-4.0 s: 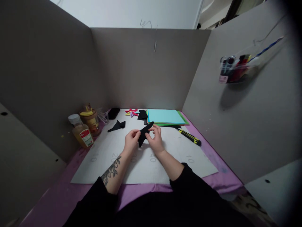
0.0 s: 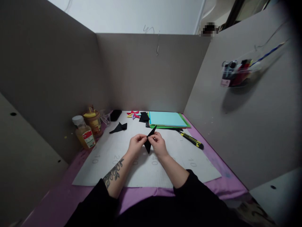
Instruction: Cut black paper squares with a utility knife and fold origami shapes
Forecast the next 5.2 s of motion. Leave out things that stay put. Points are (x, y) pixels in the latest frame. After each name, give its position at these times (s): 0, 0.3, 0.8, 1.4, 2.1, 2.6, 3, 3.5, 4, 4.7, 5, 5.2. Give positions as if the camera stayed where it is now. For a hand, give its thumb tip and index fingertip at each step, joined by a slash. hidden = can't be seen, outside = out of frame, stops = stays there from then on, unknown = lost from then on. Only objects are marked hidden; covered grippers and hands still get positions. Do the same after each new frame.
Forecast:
folded black paper origami piece: (149, 139) (151, 138) (149, 140) (151, 141) (151, 140) (150, 141) (151, 143) (151, 143) (155, 140) stops
left hand: (147, 138)/(147, 138) (149, 140)/(148, 138) (147, 138)/(146, 139) (148, 139)/(148, 139) (149, 143)/(149, 138) (148, 140)/(148, 139) (147, 139)/(148, 141) (148, 139)/(147, 137) (154, 146)/(150, 141) (149, 139)/(149, 139) (150, 140)/(151, 139) (152, 142)/(150, 140)
right hand: (149, 137)/(149, 140) (150, 137)/(150, 140) (147, 140)/(152, 131) (149, 139)/(153, 133) (150, 139)/(154, 135) (150, 138)/(154, 134) (150, 138)/(156, 132) (150, 137)/(157, 132) (155, 134)/(162, 131) stops

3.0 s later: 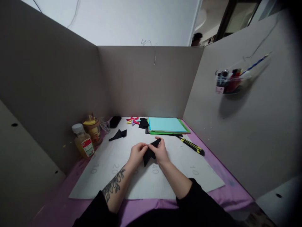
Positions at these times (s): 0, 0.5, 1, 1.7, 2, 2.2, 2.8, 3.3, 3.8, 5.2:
folded black paper origami piece: (151, 151) (152, 151) (155, 148) (156, 147) (156, 148) (156, 148) (156, 148) (156, 148) (152, 144) (151, 142)
left hand: (148, 147)/(148, 148) (148, 146)/(147, 144) (154, 154)/(150, 148) (149, 146)/(149, 146) (150, 148)/(151, 147) (152, 150)/(151, 147) (152, 152)/(150, 146) (152, 151)/(149, 152) (148, 147)/(146, 150) (148, 146)/(146, 149)
right hand: (150, 145)/(156, 139) (151, 144)/(157, 139) (155, 141)/(162, 138) (157, 140)/(164, 136) (157, 140)/(164, 136) (157, 140)/(163, 136) (155, 141)/(160, 136) (155, 141)/(161, 136) (148, 149)/(153, 137) (150, 145)/(158, 137)

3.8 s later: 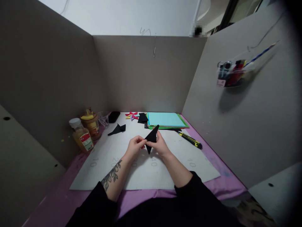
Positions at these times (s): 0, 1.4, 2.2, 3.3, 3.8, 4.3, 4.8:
folded black paper origami piece: (151, 138) (150, 135) (152, 140) (153, 143) (153, 145) (150, 137) (143, 133)
left hand: (146, 140)/(145, 143) (147, 139)/(144, 142) (149, 142)/(144, 144) (149, 143)/(145, 146) (150, 145)/(145, 147) (145, 139)/(142, 142) (137, 134)/(135, 137)
right hand: (147, 142)/(152, 131) (148, 139)/(157, 131) (148, 142)/(153, 133) (151, 139)/(154, 135) (152, 137)/(156, 135) (146, 142)/(151, 137) (143, 147)/(147, 140)

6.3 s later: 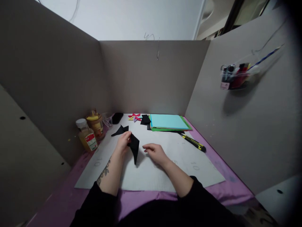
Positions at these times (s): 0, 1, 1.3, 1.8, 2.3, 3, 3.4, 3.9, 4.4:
folded black paper origami piece: (134, 146) (152, 136) (156, 134) (161, 132) (156, 134) (150, 139) (158, 137) (154, 136) (151, 137)
folded black paper origami piece: (121, 130) (121, 130) (121, 130) (121, 130) (130, 132) (145, 136) (140, 139) (144, 139) (144, 139)
left hand: (134, 132)/(133, 135) (147, 144)/(147, 149) (142, 141)/(141, 140) (128, 133)/(128, 136) unknown
right hand: (146, 149)/(144, 146) (154, 138)/(157, 143) (159, 136)/(162, 141) (162, 134)/(164, 138) (160, 135)/(161, 139) (153, 139)/(155, 141) (163, 135)/(164, 140) (159, 137)/(157, 141) (156, 138)/(156, 144)

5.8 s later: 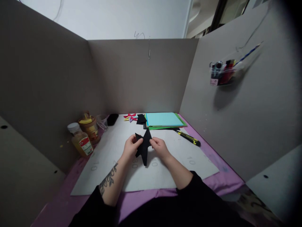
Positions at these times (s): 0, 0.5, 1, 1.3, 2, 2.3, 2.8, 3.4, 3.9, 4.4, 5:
folded black paper origami piece: (146, 144) (143, 145) (143, 144) (146, 144) (149, 145) (149, 145) (152, 145) stops
folded black paper origami piece: (140, 144) (137, 145) (137, 145) (139, 145) (142, 147) (142, 148) (147, 148) stops
left hand: (143, 139)/(142, 139) (138, 135)/(136, 138) (137, 135)/(136, 139) (141, 137)/(141, 137) (143, 141)/(143, 137) (143, 142)/(143, 138) (143, 143)/(143, 140) (144, 148)/(144, 140) (144, 148)/(145, 142) (142, 143)/(142, 141) (143, 143)/(141, 143)
right hand: (150, 140)/(153, 147) (148, 143)/(152, 149) (145, 144)/(145, 146) (146, 144)/(147, 145) (149, 145)/(151, 146) (150, 144)/(152, 146) (152, 142)/(152, 143) (152, 141)/(151, 141) (151, 142)/(150, 142) stops

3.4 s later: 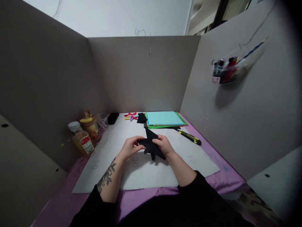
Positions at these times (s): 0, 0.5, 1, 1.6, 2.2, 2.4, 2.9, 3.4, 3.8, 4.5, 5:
folded black paper origami piece: (153, 143) (153, 143) (152, 143) (152, 143) (151, 145) (151, 146) (151, 149) (147, 143) (147, 144) (152, 145) (152, 140)
folded black paper origami piece: (147, 146) (147, 146) (147, 147) (147, 147) (147, 148) (147, 150) (147, 153) (144, 148) (144, 148) (146, 149) (146, 142)
left hand: (144, 147)/(145, 139) (145, 147)/(145, 141) (143, 142)/(142, 140) (144, 141)/(141, 142) (145, 142)/(143, 141) (147, 144)/(144, 140) (148, 145)/(146, 141) (143, 141)/(141, 136) (143, 141)/(141, 138) (140, 142)/(139, 142) (143, 141)/(143, 134)
right hand: (152, 140)/(151, 140) (151, 141)/(151, 141) (150, 140)/(150, 140) (150, 141)/(151, 142) (149, 142)/(149, 143) (148, 143)/(149, 144) (148, 144)/(149, 144) (148, 144)/(152, 147) (148, 144)/(150, 146) (151, 142)/(153, 144) (152, 138)/(153, 140)

